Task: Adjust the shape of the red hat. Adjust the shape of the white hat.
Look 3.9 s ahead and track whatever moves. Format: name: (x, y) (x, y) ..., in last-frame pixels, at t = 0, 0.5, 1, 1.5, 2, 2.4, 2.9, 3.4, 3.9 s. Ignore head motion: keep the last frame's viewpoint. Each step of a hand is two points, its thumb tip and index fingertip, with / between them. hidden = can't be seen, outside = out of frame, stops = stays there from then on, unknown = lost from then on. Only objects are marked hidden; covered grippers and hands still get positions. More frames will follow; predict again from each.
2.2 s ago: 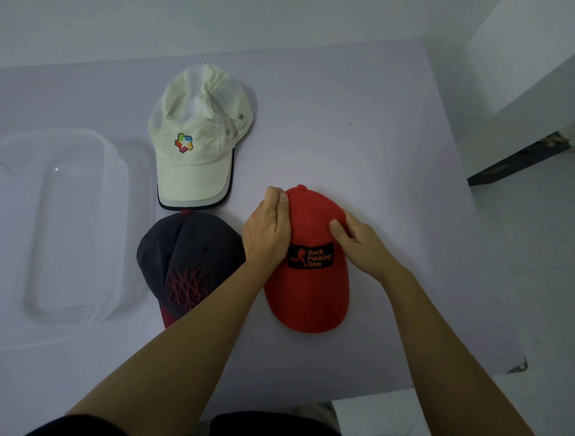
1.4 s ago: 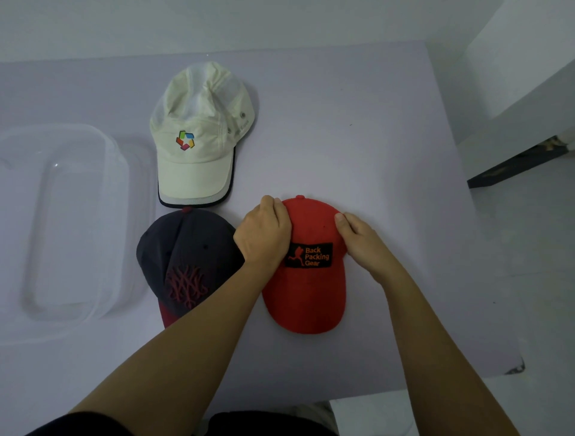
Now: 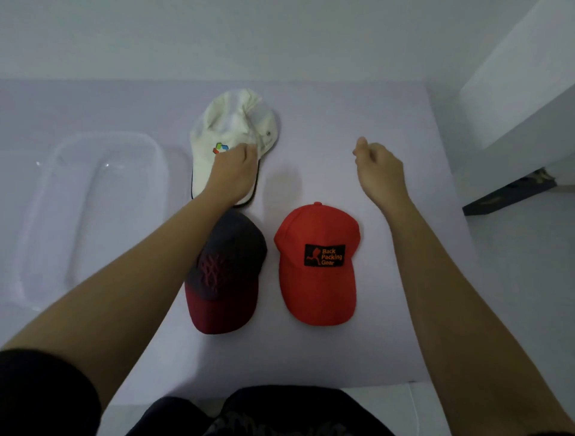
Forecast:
white cap with colorful logo: (230, 139) (224, 140) (211, 124) (141, 88) (75, 102) (41, 118) (69, 145) (48, 189) (33, 211)
left hand: (247, 147)/(250, 161) (200, 180)/(203, 158) (204, 166)/(207, 135) (147, 145)/(94, 72) (78, 187)/(15, 99) (15, 164)/outside outside (9, 119)/(28, 114) outside
right hand: (358, 137)/(351, 158) (240, 203)/(239, 154) (230, 168)/(236, 129) (180, 157)/(179, 86) (143, 189)/(109, 100) (69, 188)/(75, 117) (113, 230)/(65, 178) (133, 274)/(34, 197) (33, 110)/(50, 117)

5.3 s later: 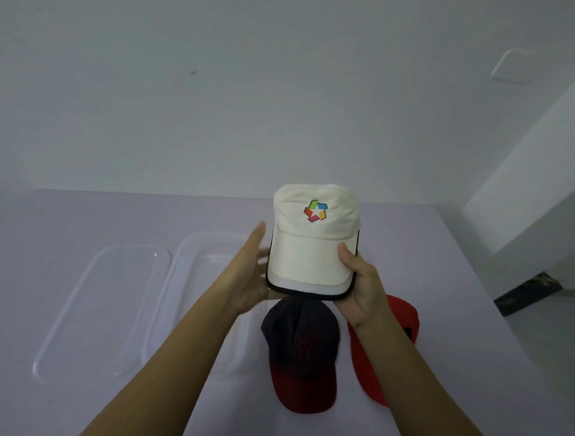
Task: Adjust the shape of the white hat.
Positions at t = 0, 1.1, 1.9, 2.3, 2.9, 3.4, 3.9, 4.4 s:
white cap with colorful logo: (314, 238) (326, 251) (321, 266) (320, 269) (321, 265) (319, 265) (321, 264) (322, 258)
left hand: (267, 225)/(284, 247) (317, 264)/(315, 265) (300, 244)/(293, 234) (306, 242)/(307, 244) (312, 237)/(306, 245) (313, 239)/(305, 244) (323, 263)/(310, 254) (318, 263)/(303, 245)
right hand: (334, 246)/(320, 227) (330, 263)/(329, 261) (345, 252)/(346, 239) (330, 248)/(330, 247) (333, 237)/(336, 243) (323, 247)/(336, 243) (322, 271)/(331, 248) (326, 268)/(337, 245)

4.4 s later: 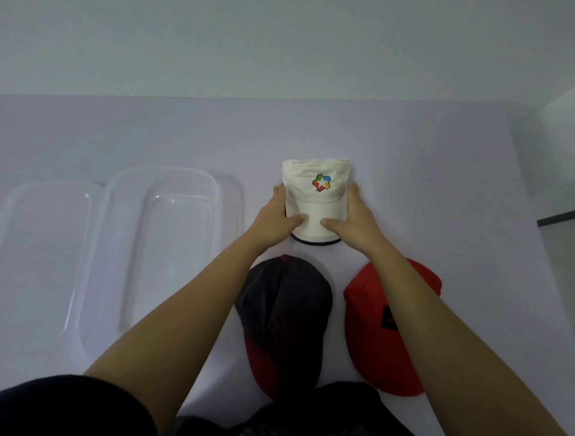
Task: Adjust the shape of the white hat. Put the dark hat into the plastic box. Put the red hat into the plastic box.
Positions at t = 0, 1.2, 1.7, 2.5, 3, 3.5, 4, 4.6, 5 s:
red cap: (379, 328) (379, 328) (379, 328) (379, 328) (379, 328) (387, 332) (322, 300) (32, 169) (96, 187)
dark cap with maroon brim: (285, 325) (284, 330) (114, 286) (148, 297) (153, 291) (153, 291) (153, 291) (147, 297) (124, 302)
left hand: (308, 213)/(288, 181) (264, 335)/(280, 302) (71, 303)/(110, 261) (136, 254)/(126, 224) (317, 269)/(296, 233) (392, 318)/(379, 283) (307, 281)/(313, 254) (15, 169)/(4, 132) (79, 187)/(81, 161)
right hand: (320, 219)/(340, 181) (293, 318)/(281, 278) (106, 262)/(120, 215) (162, 253)/(180, 223) (376, 266)/(385, 242) (406, 320)/(400, 289) (336, 278)/(343, 234) (129, 285)/(175, 234) (102, 315)/(139, 244)

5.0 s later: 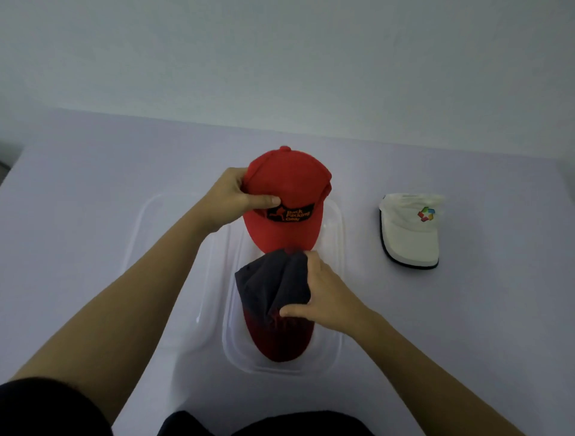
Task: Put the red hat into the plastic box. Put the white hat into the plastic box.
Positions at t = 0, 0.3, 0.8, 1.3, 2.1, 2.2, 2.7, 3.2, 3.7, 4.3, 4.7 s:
red cap: (287, 203) (289, 244) (296, 235) (293, 227) (304, 232) stops
white cap with colorful logo: (411, 229) (411, 229) (411, 229) (411, 229) (411, 229) (411, 229) (411, 229) (415, 228) (436, 228) (367, 177) (289, 156)
dark cap with maroon brim: (277, 304) (277, 307) (285, 302) (287, 299) (294, 300) stops
left hand: (278, 202)/(282, 181) (280, 244)/(286, 237) (273, 261)/(278, 262) (275, 235)/(261, 221) (271, 242)/(254, 220) (284, 236)/(267, 211) (396, 230)/(373, 218) (409, 235)/(390, 239) (426, 242)/(422, 246) (342, 153)/(359, 162) (269, 129)/(274, 127)
right hand: (275, 312)/(293, 254) (275, 320)/(292, 257) (284, 300)/(330, 231) (287, 284)/(323, 238) (320, 264)/(338, 225) (348, 254)/(362, 220) (441, 242)/(450, 237) (432, 239)/(424, 240) (457, 242)/(441, 236) (396, 201)/(381, 189) (285, 255)/(315, 224)

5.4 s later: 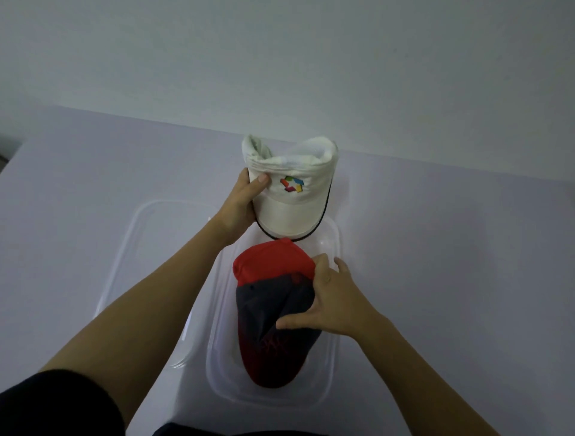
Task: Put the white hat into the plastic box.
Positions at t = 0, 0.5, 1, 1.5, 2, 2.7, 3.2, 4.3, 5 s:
red cap: (274, 261) (276, 260) (284, 263) (284, 263) (284, 263) (284, 263) (281, 263) (292, 251) (289, 252)
white cap with colorful logo: (291, 191) (297, 223) (297, 224) (298, 229) (292, 235) (285, 240) (297, 234) stops
dark cap with maroon brim: (274, 328) (276, 329) (282, 331) (282, 331) (282, 331) (282, 331) (282, 331) (295, 324) (293, 327)
left hand: (279, 173)/(279, 168) (278, 217)/(278, 204) (287, 220)/(282, 222) (283, 221)/(274, 193) (283, 231)/(273, 209) (271, 218)/(263, 217) (267, 265)/(260, 260) (277, 241)/(275, 229) (307, 309)/(307, 274)
right hand: (277, 322)/(301, 267) (276, 323)/(302, 255) (321, 227)/(326, 212) (317, 228)/(325, 215) (314, 237)/(318, 229) (306, 239)/(316, 232) (304, 268)/(308, 270) (311, 255)/(317, 259) (318, 249)/(319, 254)

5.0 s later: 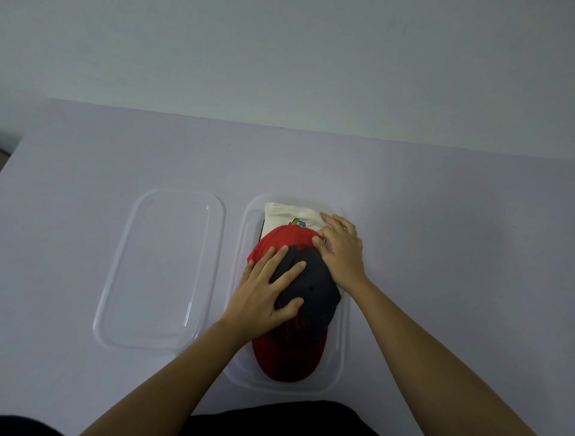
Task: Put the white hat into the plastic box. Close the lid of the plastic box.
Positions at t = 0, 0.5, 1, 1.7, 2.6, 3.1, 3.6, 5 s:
red cap: (287, 238) (287, 238) (287, 238) (287, 238) (287, 238) (287, 238) (287, 238) (299, 139)
white cap with colorful logo: (293, 217) (293, 217) (293, 217) (293, 217) (293, 217) (293, 217) (293, 217) (309, 125)
dark cap with maroon brim: (294, 312) (294, 312) (294, 312) (294, 312) (294, 312) (294, 312) (294, 312) (306, 188)
clear plastic lid: (160, 270) (160, 270) (160, 270) (165, 274) (286, 298) (288, 290) (287, 287) (305, 170)
clear plastic box: (289, 294) (289, 294) (289, 294) (289, 294) (289, 294) (289, 294) (289, 294) (305, 183)
left hand: (302, 295)/(302, 260) (312, 299)/(303, 267) (309, 288)/(304, 249) (143, 273)/(102, 282) (240, 274)/(222, 252) (248, 269)/(233, 244) (234, 318)/(210, 295) (277, 190)/(258, 168)
right hand: (314, 235)/(315, 240) (315, 216)/(310, 211) (328, 227)/(320, 209) (335, 304)/(342, 285) (337, 289)/(350, 271) (339, 283)/(351, 267) (323, 324)/(346, 298) (346, 199)/(364, 190)

